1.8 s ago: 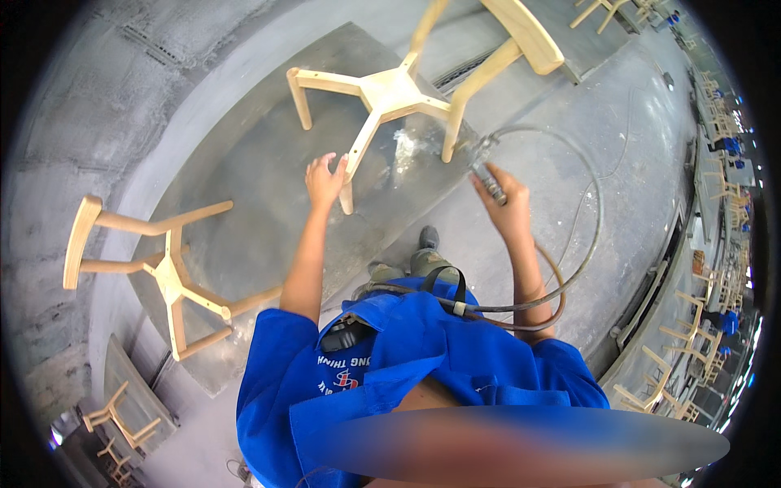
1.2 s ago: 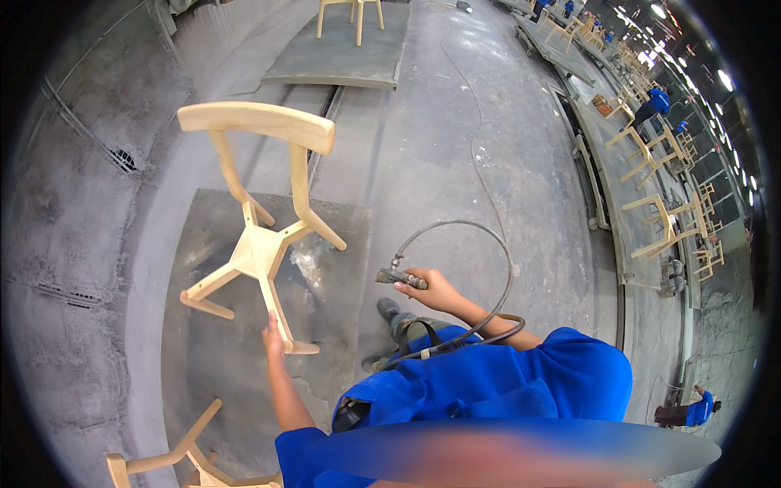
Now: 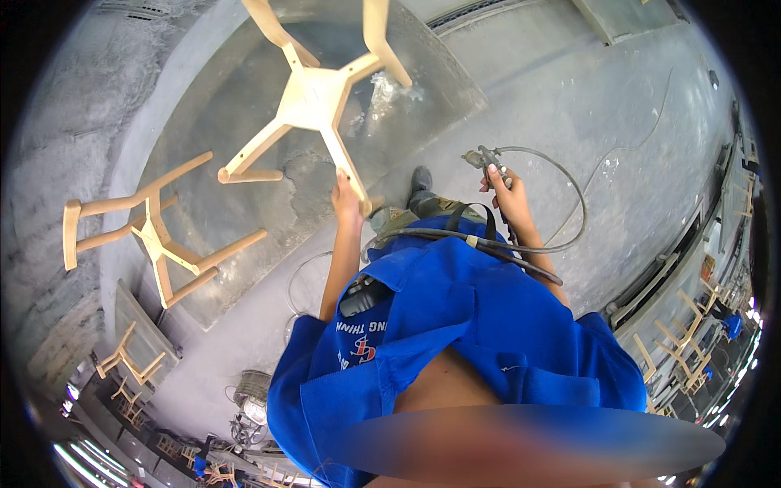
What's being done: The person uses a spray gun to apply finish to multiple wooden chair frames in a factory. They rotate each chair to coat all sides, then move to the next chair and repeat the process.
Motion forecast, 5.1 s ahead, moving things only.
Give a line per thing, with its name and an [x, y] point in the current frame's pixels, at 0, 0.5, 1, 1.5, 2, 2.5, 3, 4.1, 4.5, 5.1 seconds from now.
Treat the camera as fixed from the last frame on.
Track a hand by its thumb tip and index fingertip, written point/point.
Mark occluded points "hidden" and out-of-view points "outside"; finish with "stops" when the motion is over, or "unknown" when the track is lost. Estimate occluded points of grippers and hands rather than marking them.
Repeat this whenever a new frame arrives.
wooden chair frame: [314, 98] [343, 40] [326, 43] [330, 45] [326, 59] [305, 121] [306, 60] [308, 68] stops
metal spray gun: [488, 163] [550, 167] [516, 175] [504, 105] [500, 156] [516, 150] [461, 15] [399, 95] [417, 135] [398, 134]
spray gun hose pair: [525, 251] [532, 270] [510, 243] [490, 208] [490, 237] [503, 221] [483, 210] [435, 229] [459, 197] [441, 203]
left hand: [337, 170]/[350, 175] [344, 97]/[339, 95] [283, 113]/[257, 115] [285, 111]/[276, 118] [288, 134]/[270, 139] [307, 205]/[295, 214] [305, 135]/[292, 137] [348, 280]/[351, 273] [386, 225]/[376, 223] [367, 236]/[361, 237]
right hand: [490, 166]/[485, 177] [589, 175]/[538, 167] [538, 166]/[510, 173] [539, 109]/[499, 98] [520, 151]/[494, 159] [539, 146]/[510, 149] [512, 14]/[447, 11] [429, 79]/[392, 100] [440, 113]/[407, 123] [416, 113]/[388, 124]

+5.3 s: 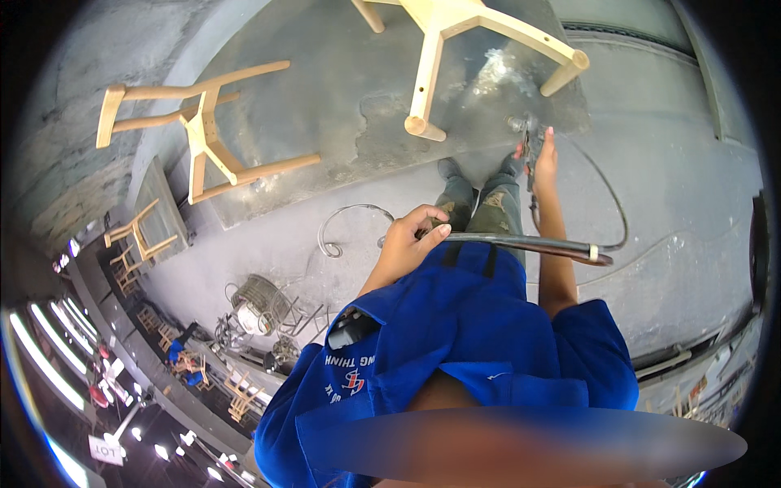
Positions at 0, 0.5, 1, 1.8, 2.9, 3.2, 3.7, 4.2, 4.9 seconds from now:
metal spray gun: [530, 140] [592, 176] [597, 196] [542, 162] [495, 223] [466, 210] [346, 234] [298, 136] [271, 92]
spray gun hose pair: [549, 246] [543, 312] [561, 295] [511, 306] [455, 329] [435, 316] [309, 344] [300, 327] [287, 290]
left hand: [448, 229]/[442, 219] [464, 248]/[461, 235] [498, 246]/[489, 240] [376, 227]/[386, 233] [357, 296]/[363, 294] [318, 280]/[328, 281] [260, 247]/[273, 251] [252, 247]/[265, 249] [242, 246]/[255, 248]
right hand: [552, 130]/[522, 140] [619, 209]/[587, 170] [620, 209]/[596, 189] [535, 176]/[540, 145] [523, 231]/[495, 219] [460, 210]/[465, 205] [348, 237]/[343, 221] [300, 142]/[288, 118] [273, 100]/[261, 75]

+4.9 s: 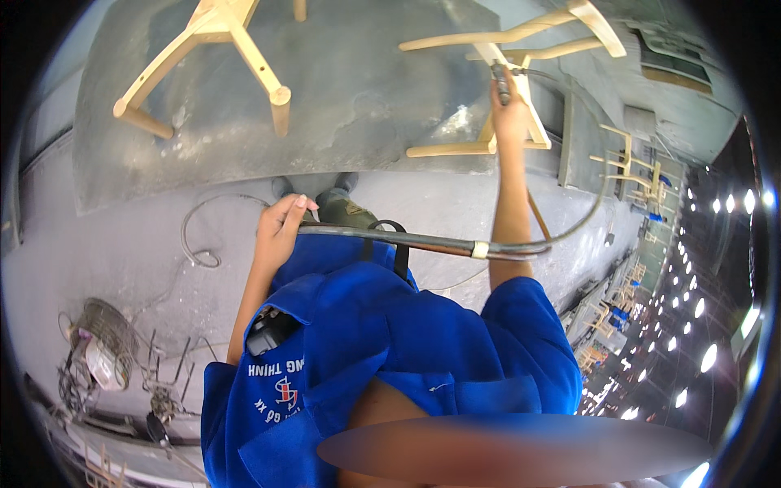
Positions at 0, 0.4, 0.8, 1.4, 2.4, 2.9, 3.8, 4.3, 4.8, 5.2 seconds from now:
metal spray gun: [502, 81] [576, 119] [671, 90] [670, 128] [503, 198] [467, 221] [504, 182] [550, 137] [522, 144] [495, 183]
spray gun hose pair: [470, 248] [494, 298] [549, 298] [577, 243] [514, 264] [510, 256] [535, 219] [562, 201] [543, 203] [532, 224]
left hand: [303, 197]/[312, 208] [352, 190]/[356, 200] [396, 201]/[397, 190] [476, 214]/[471, 203] [501, 217]/[495, 213] [494, 248]/[485, 240] [546, 210]/[536, 204] [564, 200]/[554, 193] [556, 201]/[546, 194] [545, 207]/[536, 202]
right hand: [492, 82]/[505, 65] [563, 129]/[578, 107] [656, 88]/[666, 78] [667, 120]/[664, 120] [529, 201]/[508, 184] [486, 214]/[466, 212] [514, 175]/[501, 176] [558, 143]/[549, 134] [533, 148]/[521, 140] [509, 175]/[492, 172]

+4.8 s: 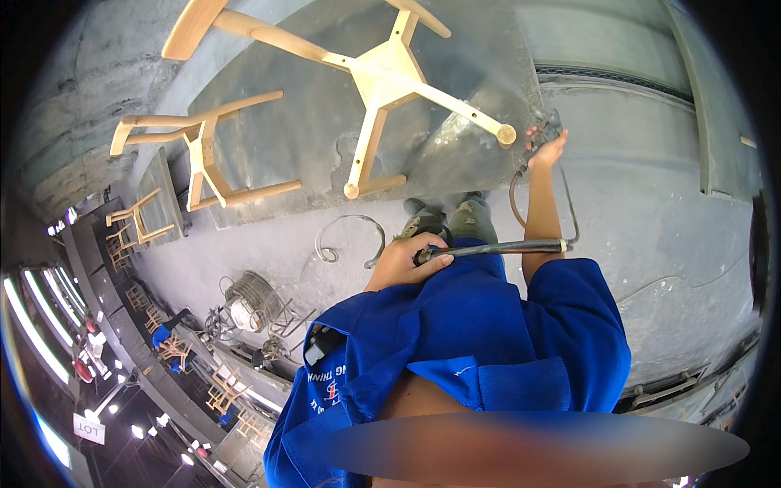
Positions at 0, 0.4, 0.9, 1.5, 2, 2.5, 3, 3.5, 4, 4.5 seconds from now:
metal spray gun: [545, 131] [519, 200] [454, 144] [466, 196] [496, 151] [525, 272] [492, 265] [463, 248] [401, 265] [253, 284]
spray gun hose pair: [531, 246] [517, 279] [425, 253] [428, 286] [416, 295] [450, 347] [459, 387] [465, 339] [391, 335] [281, 322]
left hand: [449, 261]/[441, 245] [428, 270]/[425, 258] [360, 262]/[359, 253] [349, 265]/[353, 255] [346, 271]/[351, 258] [372, 308]/[380, 295] [392, 346]/[398, 330] [374, 347]/[375, 336] [319, 349]/[324, 341] [271, 332]/[282, 323]
right hand: [568, 133]/[545, 124] [543, 185]/[517, 184] [483, 155]/[455, 137] [497, 196]/[468, 180] [545, 184]/[486, 144] [551, 291]/[528, 262] [504, 290]/[494, 264] [482, 238]/[462, 241] [393, 267]/[403, 266] [250, 288]/[258, 280]

